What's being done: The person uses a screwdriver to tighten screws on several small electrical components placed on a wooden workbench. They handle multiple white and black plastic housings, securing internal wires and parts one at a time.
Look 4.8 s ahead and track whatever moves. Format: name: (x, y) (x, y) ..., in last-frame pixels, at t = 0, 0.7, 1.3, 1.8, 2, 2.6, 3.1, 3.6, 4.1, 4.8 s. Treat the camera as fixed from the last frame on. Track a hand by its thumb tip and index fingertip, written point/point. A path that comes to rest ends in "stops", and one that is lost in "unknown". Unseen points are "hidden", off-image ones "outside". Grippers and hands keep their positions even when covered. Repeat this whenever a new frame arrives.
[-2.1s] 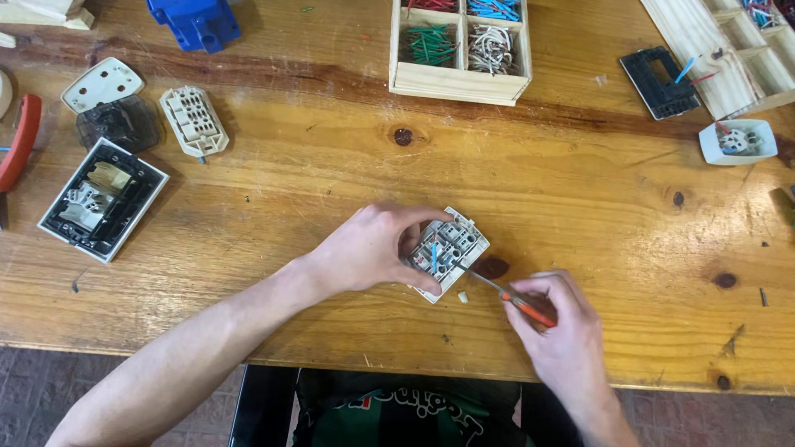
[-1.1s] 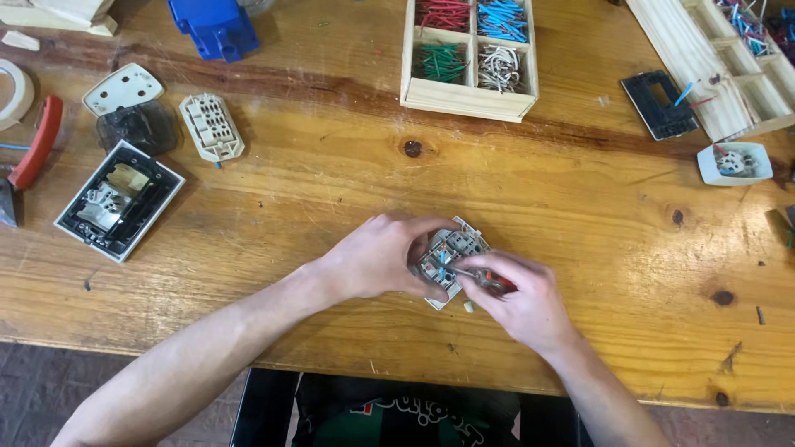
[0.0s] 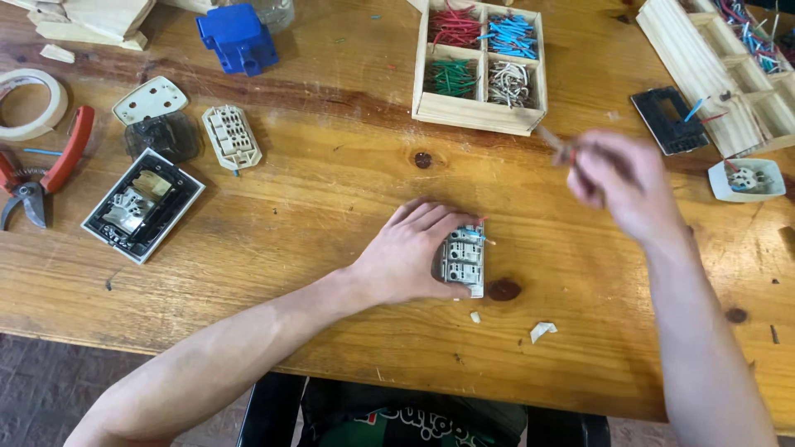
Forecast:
white triple switch module: (462, 258) (462, 244) (461, 242) (460, 242) (457, 246) (462, 249) (460, 246) (461, 248) (462, 251) (459, 256)
orange-handled screwdriver: (571, 151) (543, 238) (538, 237) (529, 242) (531, 235) (531, 243) (526, 241) (527, 243) (567, 224) (559, 67)
short blue wire: (472, 237) (455, 227) (457, 225) (458, 224) (457, 225) (462, 228) (463, 223) (464, 228) (467, 231) (467, 234)
short red wire: (479, 223) (473, 207) (472, 205) (474, 206) (467, 210) (474, 214) (473, 211) (473, 214) (475, 216) (533, 60)
left hand: (469, 302)/(474, 220) (457, 279)/(475, 214) (457, 277)/(475, 213) (459, 280)/(476, 213) (456, 280)/(469, 211) (459, 281)/(475, 213) (460, 281)/(475, 210) (459, 281)/(477, 212) (458, 281)/(478, 212) (455, 286)/(476, 223)
right hand: (580, 151)/(560, 165) (542, 249)/(540, 234) (537, 249)/(531, 238) (535, 246)/(524, 253) (527, 249)/(524, 233) (517, 246)/(529, 231) (511, 248)/(527, 231) (512, 253)/(528, 227) (531, 227)/(542, 205) (527, 66)/(523, 73)

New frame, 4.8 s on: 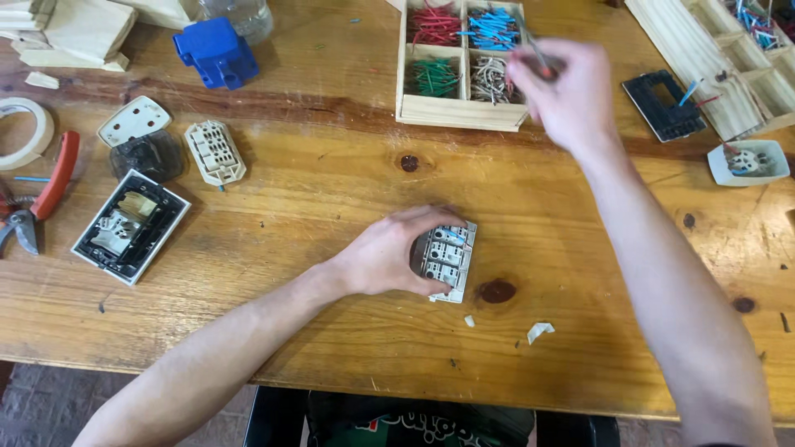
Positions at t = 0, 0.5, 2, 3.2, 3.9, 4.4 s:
orange-handled screwdriver: (540, 60) (512, 67) (499, 243) (502, 242) stops
left hand: (446, 291)/(465, 225) (441, 291)/(452, 219) (435, 283)/(446, 212) stops
right hand: (507, 61)/(504, 68) (506, 57)/(486, 65) (498, 247)/(496, 252) (506, 237)/(516, 264) (503, 253)/(499, 245) (507, 227)/(510, 259)

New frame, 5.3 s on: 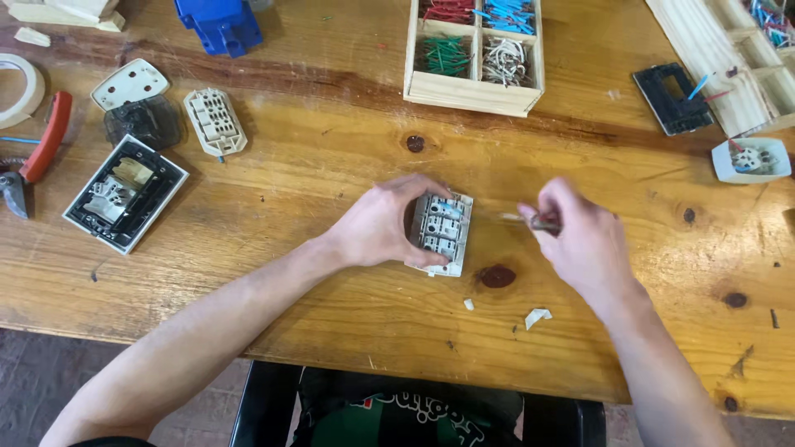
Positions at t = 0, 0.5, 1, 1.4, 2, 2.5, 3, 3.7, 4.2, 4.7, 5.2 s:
white triple switch module: (443, 232) (442, 234) (441, 234) (439, 232) (455, 235) (456, 232) (456, 234) (456, 227) (457, 227) (438, 213) (269, 161)
orange-handled screwdriver: (538, 222) (478, 216) (555, 82) (549, 25) (521, 299) (498, 305) (487, 295) (522, 283) (543, 143) outside (772, 187)
short blue wire: (450, 210) (444, 205) (456, 199) (454, 197) (428, 231) (431, 236) (429, 241) (432, 237) (497, 123) hidden hidden
left hand: (443, 265)/(449, 195) (442, 268)/(444, 200) (443, 266)/(444, 198) (441, 275)/(443, 198) (432, 280)/(421, 230) (441, 277)/(418, 232) (442, 277)/(418, 235) (443, 268)/(419, 223) (434, 264)/(419, 219) (415, 243)/(405, 191) (271, 187)/(232, 162)
right hand: (516, 220)/(531, 211) (449, 213)/(454, 208) (523, 97)/(524, 95) (529, 36)/(522, 39) (520, 322)/(524, 300) (491, 316)/(498, 308) (483, 307)/(487, 290) (488, 287)/(497, 266) (484, 143)/(492, 142) outside (742, 181)/(731, 188)

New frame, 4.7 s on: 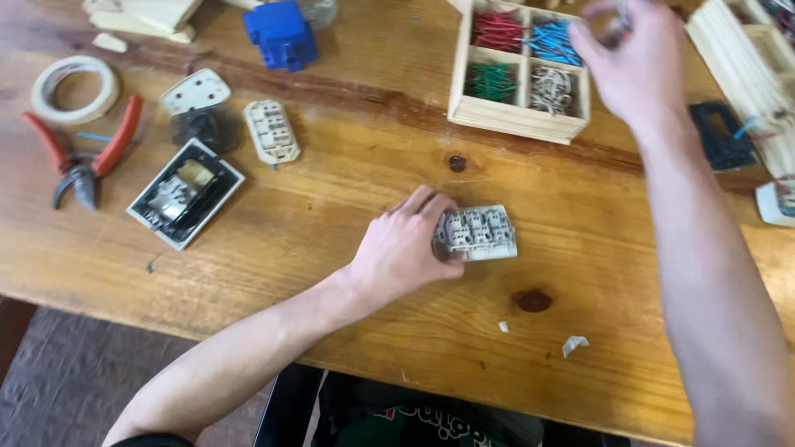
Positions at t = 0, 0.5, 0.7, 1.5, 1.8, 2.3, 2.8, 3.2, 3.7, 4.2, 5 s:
white triple switch module: (478, 233) (320, 171) (311, 169) (303, 163) stops
orange-handled screwdriver: (621, 19) outside outside hidden hidden (601, 274) (570, 266) (558, 265) (546, 260) (556, 258) (533, 248)
white socket box: (778, 201) (778, 201) (778, 201) (585, 259) (499, 262) stops
short blue wire: hidden hidden hidden (596, 291) (512, 292) (505, 285) stops
left hand: (457, 262)/(451, 210) (323, 197)/(290, 171) (312, 198)/(283, 170) (493, 307)/(525, 219) (498, 306)/(525, 228) (483, 294)/(509, 227) stops
right hand: (577, 25)/(583, 20) outside/(784, 232) outside (590, 310)/(625, 242) (500, 312)/(521, 234) (607, 303)/(601, 251) (574, 272)/(584, 246) (557, 271)/(565, 252) (519, 274)/(551, 245) (521, 283)/(531, 237) (538, 270)/(524, 226)

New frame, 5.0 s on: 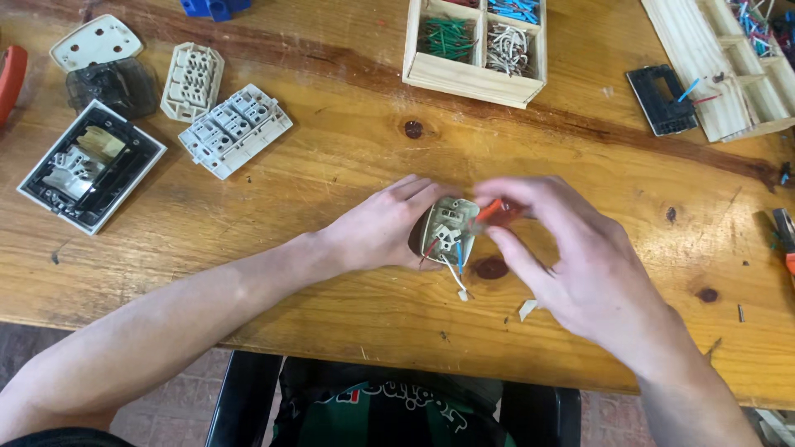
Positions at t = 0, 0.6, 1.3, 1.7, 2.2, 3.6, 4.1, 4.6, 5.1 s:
orange-handled screwdriver: (488, 215) (427, 301) (456, 372) (470, 408) (486, 295) (538, 205) (500, 239) (488, 234) (484, 239)
right hand: (494, 238)/(479, 191) (466, 275)/(432, 258) (383, 398)/(368, 383) (479, 365)/(480, 359) (468, 279)/(460, 272) (516, 216)/(523, 196) (474, 249)/(479, 219) (473, 256)/(471, 219) (465, 251)/(443, 224)

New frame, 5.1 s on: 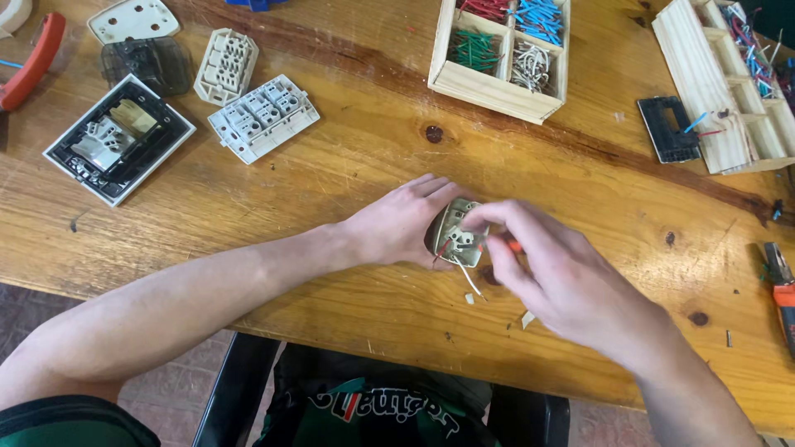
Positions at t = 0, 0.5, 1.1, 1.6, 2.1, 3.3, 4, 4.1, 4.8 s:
orange-handled screwdriver: (507, 245) (491, 242) (508, 240) (493, 267) (500, 284) (527, 222) (504, 228) (502, 226) (490, 232)
right hand: (486, 255)/(468, 227) (498, 267)/(473, 231) (494, 265)/(474, 220) (491, 277)/(470, 255) (476, 299)/(491, 289) (522, 227)/(533, 203) (492, 238)/(510, 207) (489, 241)/(522, 205) (488, 250)/(498, 208)

